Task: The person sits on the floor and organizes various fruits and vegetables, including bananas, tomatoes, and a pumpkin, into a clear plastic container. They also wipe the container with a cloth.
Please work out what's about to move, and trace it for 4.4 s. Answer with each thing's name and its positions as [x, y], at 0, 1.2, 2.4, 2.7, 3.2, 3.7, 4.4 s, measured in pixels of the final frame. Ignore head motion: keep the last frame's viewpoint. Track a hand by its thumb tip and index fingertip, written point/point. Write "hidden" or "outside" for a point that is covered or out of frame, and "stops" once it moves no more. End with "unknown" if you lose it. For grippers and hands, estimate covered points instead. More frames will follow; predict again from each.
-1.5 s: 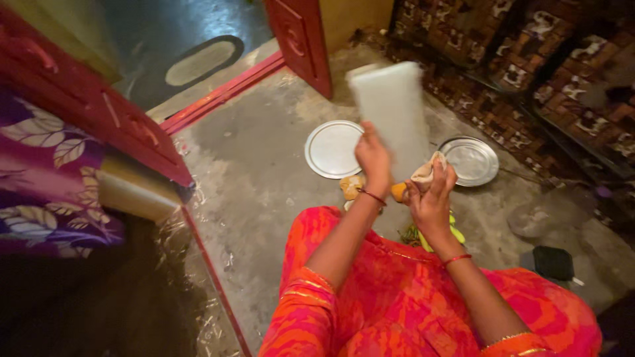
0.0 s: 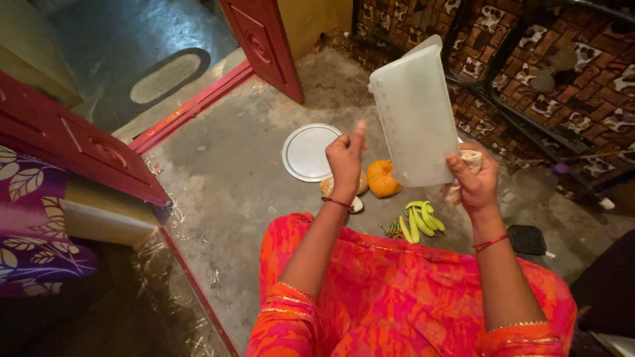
clear plastic container: [417, 117] [381, 153] [435, 164] [413, 145] [403, 141] [399, 134] [443, 157]
beige wiping cloth: [466, 167] [473, 171] [426, 150] [406, 166] [400, 166] [402, 171] hidden
left hand: [361, 128]/[362, 149] [352, 134]/[352, 124] [409, 155]/[399, 136] [393, 141]/[376, 117] [379, 139]/[367, 116] [376, 135]/[359, 115] [417, 159]/[418, 135]
right hand: [452, 158]/[455, 151] [523, 141]/[482, 144] [411, 163]/[413, 150] [399, 179]/[401, 175] [393, 192]/[392, 178] [420, 177]/[413, 155] [398, 181]/[401, 170]

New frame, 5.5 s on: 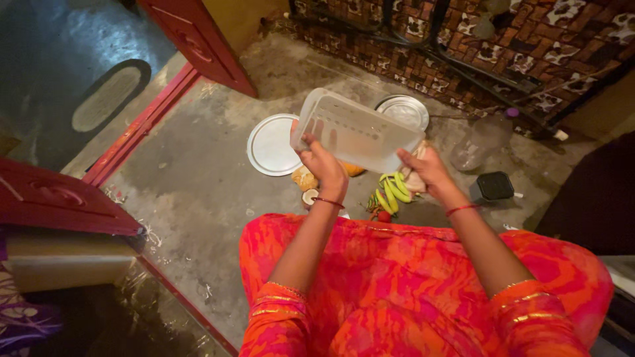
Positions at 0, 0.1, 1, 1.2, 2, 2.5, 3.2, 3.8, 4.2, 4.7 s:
clear plastic container: [357, 132] [359, 133] [373, 122] [346, 114] [391, 148] [429, 179] [448, 192] [440, 173] [438, 173] [432, 170]
beige wiping cloth: [415, 177] [407, 178] hidden hidden [443, 197] [446, 237] [447, 248] [446, 230] stops
left hand: [306, 134]/[296, 122] [315, 134]/[299, 123] [350, 135]/[343, 114] [317, 126]/[309, 109] [348, 139]/[338, 143] [318, 219]/[328, 218] [343, 169]/[331, 165] [339, 149]/[324, 131] [337, 146]/[322, 129] [335, 143]/[321, 126]
right hand: [405, 149]/[406, 149] [392, 154]/[395, 148] [365, 168]/[361, 149] [376, 182]/[368, 169] [428, 168]/[433, 178] [445, 207]/[443, 210] [451, 211]/[446, 214] [449, 203]/[448, 207] [447, 203]/[445, 206] [464, 205]/[453, 211]

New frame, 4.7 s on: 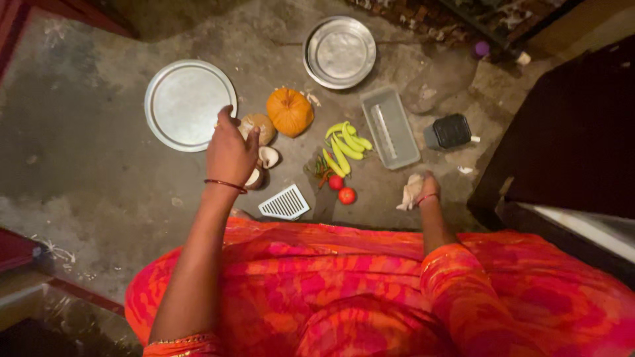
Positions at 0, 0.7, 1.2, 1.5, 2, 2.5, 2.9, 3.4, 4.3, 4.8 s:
single long pale green pepper: [332, 164] [332, 164] [332, 164] [332, 164] [332, 164] [332, 164] [332, 164] [331, 164] [302, 128] [302, 128]
left hand: [256, 131]/[229, 108] [251, 131]/[218, 108] [248, 128]/[214, 105] [249, 126]/[216, 103] [274, 108]/[241, 82] [291, 112]/[266, 90] [286, 113]/[263, 95] [281, 116]/[255, 93] [265, 119]/[239, 98] [267, 117]/[241, 97]
right hand: [426, 158]/[414, 164] [327, 193]/[327, 186] [347, 168]/[352, 163] [349, 168]/[357, 164] [358, 165]/[366, 156] [353, 170]/[362, 166] [352, 164]/[360, 150] [338, 173]/[340, 162] [338, 202]/[351, 180] [330, 187]/[319, 171]

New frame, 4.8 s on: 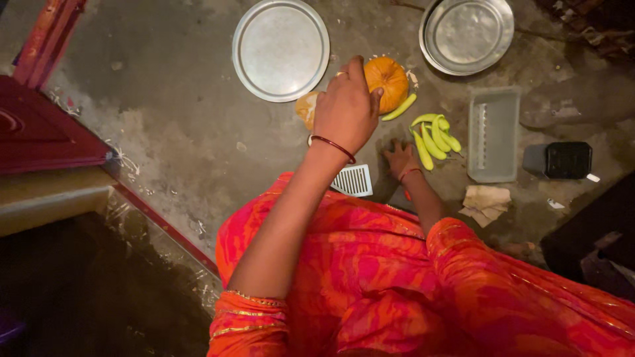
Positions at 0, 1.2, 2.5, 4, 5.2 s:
handful of small green and red chilies: hidden [491, 157] [476, 154] stops
left hand: [379, 92]/[358, 61] [403, 91]/[383, 62] [404, 75]/[382, 53] [398, 97]/[374, 54] [391, 92]/[367, 49]
right hand: [389, 172]/[382, 152] [500, 149]/[502, 145] [483, 142]/[485, 141] [428, 160]/[428, 159] [420, 159]/[437, 152]

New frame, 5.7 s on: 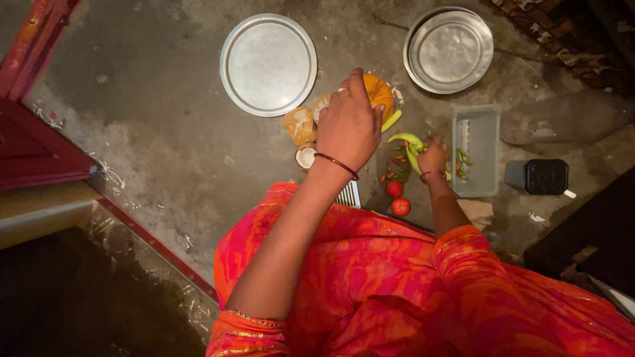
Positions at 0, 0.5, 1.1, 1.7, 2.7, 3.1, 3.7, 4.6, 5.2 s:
bunch of long pale green peppers: [411, 150] [415, 149] [428, 159] stops
handful of small red and green chilies: [391, 173] [391, 173] [391, 173] [396, 182] [390, 164] [392, 159] [412, 166] [485, 179] [466, 182]
left hand: [381, 109]/[357, 69] [384, 111]/[365, 73] [395, 111]/[370, 76] [370, 124]/[342, 86] [370, 125]/[343, 86] [374, 127]/[348, 88] [392, 121]/[365, 82] [391, 119]/[362, 77] [369, 121]/[340, 82]
right hand: [424, 148]/[430, 135] [423, 144]/[424, 129] [431, 176]/[429, 166] [397, 184]/[404, 170] [381, 175]/[394, 153] [389, 161]/[389, 156] [413, 157]/[413, 153] [498, 164]/[494, 162] [419, 165]/[418, 158]

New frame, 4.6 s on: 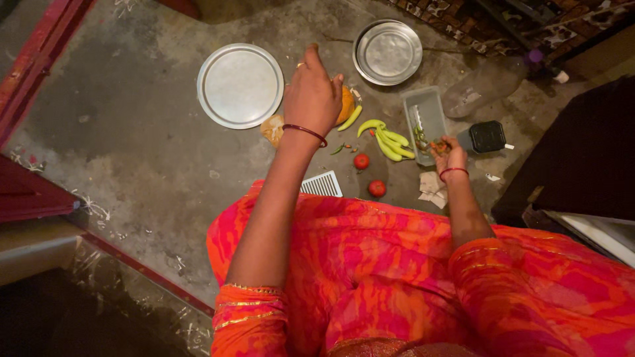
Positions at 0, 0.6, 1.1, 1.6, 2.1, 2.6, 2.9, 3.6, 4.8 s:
handful of small red and green chilies: [440, 148] [425, 155] stops
left hand: [340, 78]/[311, 46] [324, 85]/[296, 55] [318, 88]/[288, 59] [315, 89]/[286, 61] [329, 78]/[300, 49] [347, 86]/[316, 57] [340, 92]/[311, 67] [347, 99]/[330, 82] [400, 160]/[396, 147]
right hand: [447, 131]/[443, 130] [382, 145]/[381, 139] [326, 187]/[325, 173] [340, 158]/[344, 143] [435, 141]/[441, 126] [488, 144]/[500, 130] [460, 152]/[471, 136] [455, 147]/[468, 145] [473, 138]/[465, 124]

